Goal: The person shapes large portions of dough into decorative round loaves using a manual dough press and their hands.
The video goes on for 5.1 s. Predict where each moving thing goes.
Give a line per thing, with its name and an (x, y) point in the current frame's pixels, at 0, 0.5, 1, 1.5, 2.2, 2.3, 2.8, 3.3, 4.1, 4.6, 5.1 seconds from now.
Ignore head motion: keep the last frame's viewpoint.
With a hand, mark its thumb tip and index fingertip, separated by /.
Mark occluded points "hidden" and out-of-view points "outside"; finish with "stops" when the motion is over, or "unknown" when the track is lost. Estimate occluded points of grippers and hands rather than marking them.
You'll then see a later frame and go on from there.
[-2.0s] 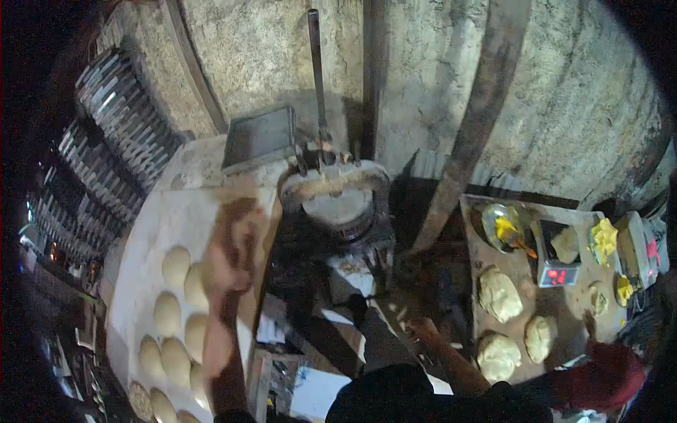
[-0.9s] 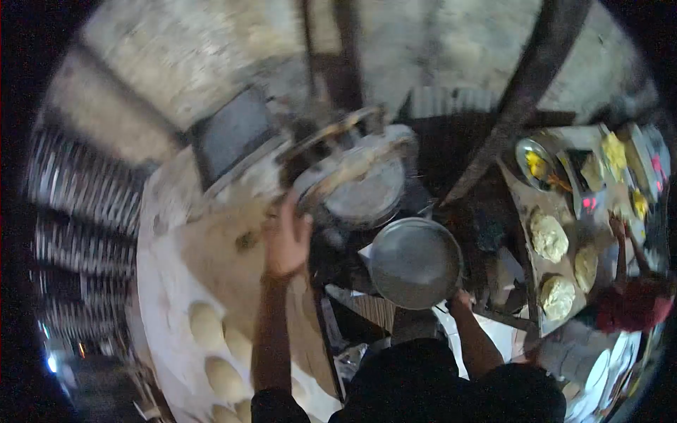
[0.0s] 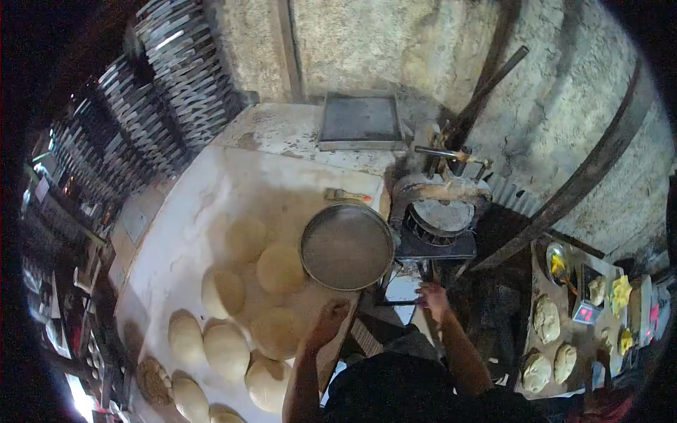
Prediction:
round metal pan: (347, 247) (347, 247) (347, 247) (347, 247) (347, 247) (347, 247) (347, 247) (347, 247) (345, 245) (350, 232) (348, 216)
red-handled pastry brush: (346, 196) (350, 194) hidden hidden (559, 284) (572, 268) (577, 261) (473, 213) (360, 219) (400, 221) (566, 267)
left hand: (346, 308)/(346, 302) (366, 194)/(363, 188) (355, 171)/(351, 170) (385, 218)/(379, 212) (459, 245)/(457, 237) (471, 247)/(468, 237) (415, 276)/(410, 274) (337, 316)/(328, 299) (343, 285)/(326, 281) (339, 264)/(330, 262) (426, 243)/(412, 231)
right hand: (426, 285)/(419, 283) (480, 302)/(476, 306) (464, 256)/(458, 260) (385, 221)/(379, 211) (562, 285)/(562, 285) (574, 273)/(574, 274) (580, 265)/(578, 265) (481, 213)/(476, 211) (357, 218)/(362, 219) (405, 214)/(401, 218) (569, 269)/(563, 270)

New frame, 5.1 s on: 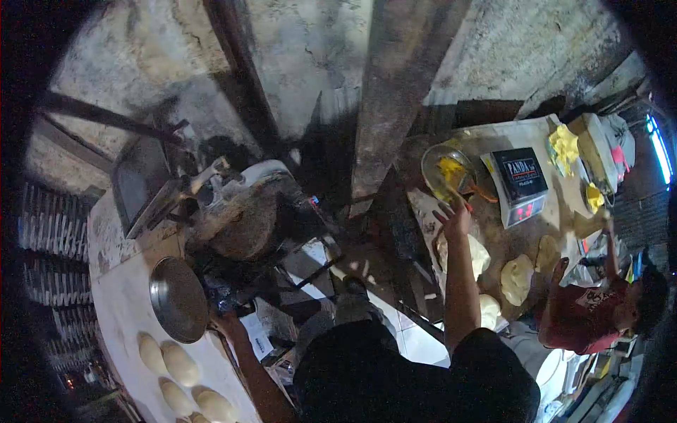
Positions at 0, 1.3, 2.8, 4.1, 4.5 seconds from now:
large portion of dough: (180, 363) (181, 363) (202, 381) (233, 372) (222, 367)
left hand: (227, 307)/(209, 304) (162, 377)/(173, 372) (163, 398)/(159, 396) (199, 377)/(199, 373) (198, 387)/(207, 381)
right hand: (461, 197)/(455, 195) (160, 366)/(169, 360) (158, 398)/(161, 390) (209, 367)/(201, 365) (196, 357)/(202, 353)

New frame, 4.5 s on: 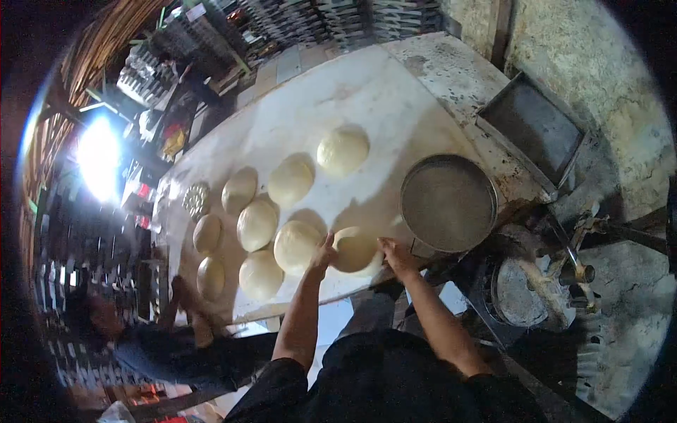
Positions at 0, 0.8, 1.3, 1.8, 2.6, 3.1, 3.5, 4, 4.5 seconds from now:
large portion of dough: (353, 250) (457, 186) (449, 196) (449, 196) (448, 187) (448, 205) (447, 198) stops
left hand: (330, 235)/(337, 239) (321, 100)/(336, 53) (349, 265)/(439, 174) (473, 335)/(542, 270) (449, 204)/(457, 179) (451, 200)/(454, 191) (447, 192)/(453, 172) (446, 218)/(445, 198) (444, 236)/(441, 215)
right hand: (377, 240)/(378, 240) (437, 182)/(452, 158) (409, 236)/(387, 184) (496, 287)/(477, 239) (435, 190)/(457, 172) (463, 190)/(462, 188) (443, 201)/(454, 183) (428, 191)/(434, 177) (436, 181)/(450, 173)

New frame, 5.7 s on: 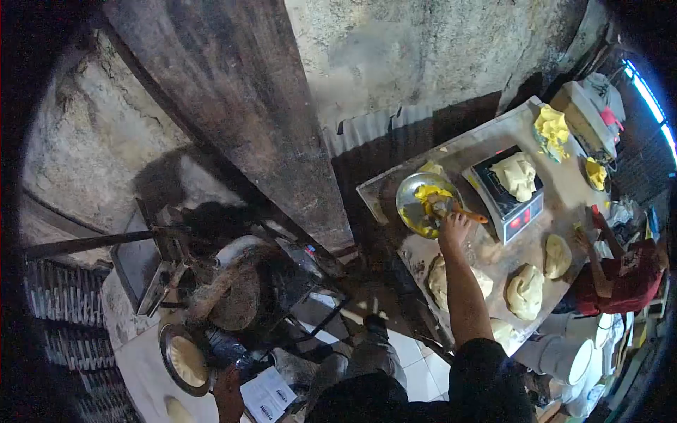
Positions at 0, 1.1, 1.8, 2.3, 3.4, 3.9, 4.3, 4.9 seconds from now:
round metal pan: (186, 360) (186, 360) (186, 360) (186, 360) (186, 360) (186, 360) (191, 364) (317, 359)
red-handled pastry brush: (444, 211) (166, 372) (179, 388) (164, 363) (431, 244) (428, 251) (425, 257) (422, 266)
large portion of dough: (187, 361) (187, 361) (187, 361) (187, 361) (187, 361) (187, 361) (192, 368) (317, 364)
left hand: (235, 374)/(236, 372) (204, 400)/(195, 391) (193, 405)/(187, 397) (207, 385)/(196, 377) (313, 396)/(309, 391) (253, 400)/(253, 393) (236, 412)/(244, 406) (308, 385)/(302, 381)
right hand: (447, 222)/(451, 214) (177, 368)/(176, 362) (197, 385)/(194, 377) (177, 360)/(177, 354) (438, 248)/(436, 250) (276, 350)/(280, 344) (214, 369)/(224, 376) (354, 367)/(351, 370)

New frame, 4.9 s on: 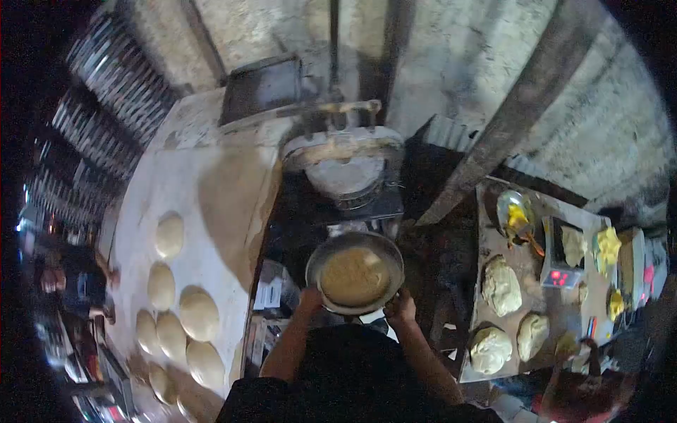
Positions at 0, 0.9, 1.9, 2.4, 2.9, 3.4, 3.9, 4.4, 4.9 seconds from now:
round metal pan: (354, 273) (357, 235) (347, 186) stops
large portion of dough: (353, 276) (357, 229) hidden hidden hidden hidden hidden hidden hidden
long dough press lever: (334, 42) (334, 42) (334, 42) (318, 34) (389, 157) (375, 205) (328, 231) (358, 179) (362, 180)
left hand: (320, 294)/(316, 288) (317, 212)/(320, 212) (304, 127)/(300, 120) (302, 124)/(299, 121) (311, 129)/(303, 127) (313, 131)/(305, 126) (317, 102)/(312, 104) (374, 231)/(378, 241) (367, 233)/(362, 239)
right hand: (399, 290)/(393, 292) (378, 277)/(371, 273) (398, 150)/(399, 150) (348, 6)/(341, 22) (368, 282)/(378, 288) (351, 267)/(359, 279) (354, 284)/(362, 285) (359, 274)/(364, 276) (363, 273)/(366, 270)

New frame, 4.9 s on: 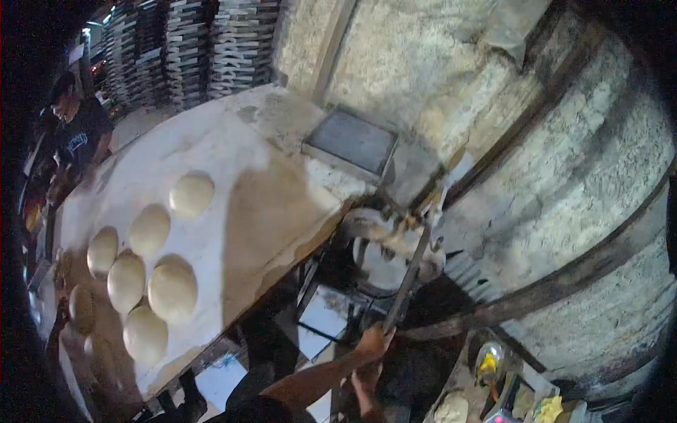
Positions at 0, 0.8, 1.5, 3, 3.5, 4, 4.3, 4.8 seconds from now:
round metal pan: (381, 275) (381, 275) (381, 275) (370, 290) (365, 348) (250, 259) (159, 200) (175, 178)
large portion of dough: hidden hidden hidden hidden (353, 354) (245, 306) (168, 252) (107, 202)
long dough press lever: (407, 283) (421, 269) (486, 197) hidden hidden hidden hidden hidden
left hand: (395, 330)/(382, 331) (403, 231)/(401, 228) (412, 185)/(400, 192) (330, 330)/(326, 329) (305, 352)/(300, 346) (256, 262)/(266, 257) (161, 250)/(171, 243) (103, 216)/(108, 212)
right hand: (358, 356)/(361, 354) (568, 215)/(577, 209) (535, 157)/(547, 150) (373, 313)/(368, 309) (408, 363)/(400, 360) (263, 349)/(268, 349) (215, 251)/(216, 264) (199, 144)/(188, 169)

